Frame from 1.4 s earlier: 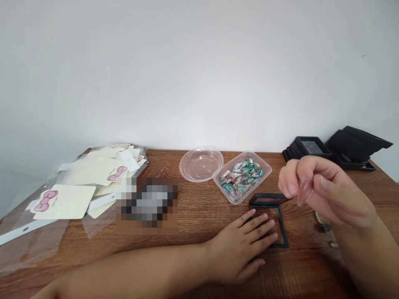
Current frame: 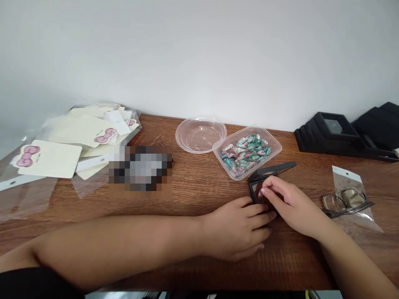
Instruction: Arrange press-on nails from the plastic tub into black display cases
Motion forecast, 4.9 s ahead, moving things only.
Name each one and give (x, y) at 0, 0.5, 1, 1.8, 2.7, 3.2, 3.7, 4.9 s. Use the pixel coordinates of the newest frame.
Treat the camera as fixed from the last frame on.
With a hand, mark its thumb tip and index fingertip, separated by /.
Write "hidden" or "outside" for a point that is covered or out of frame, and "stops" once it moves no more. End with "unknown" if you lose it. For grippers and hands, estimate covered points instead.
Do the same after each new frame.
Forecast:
right hand: (263, 189)/(263, 197) (260, 187)/(258, 189) (267, 199)/(257, 192) (264, 194)/(258, 186) (265, 193)/(255, 185) (266, 194)/(256, 188) (267, 194)/(259, 186) (268, 196)/(260, 190)

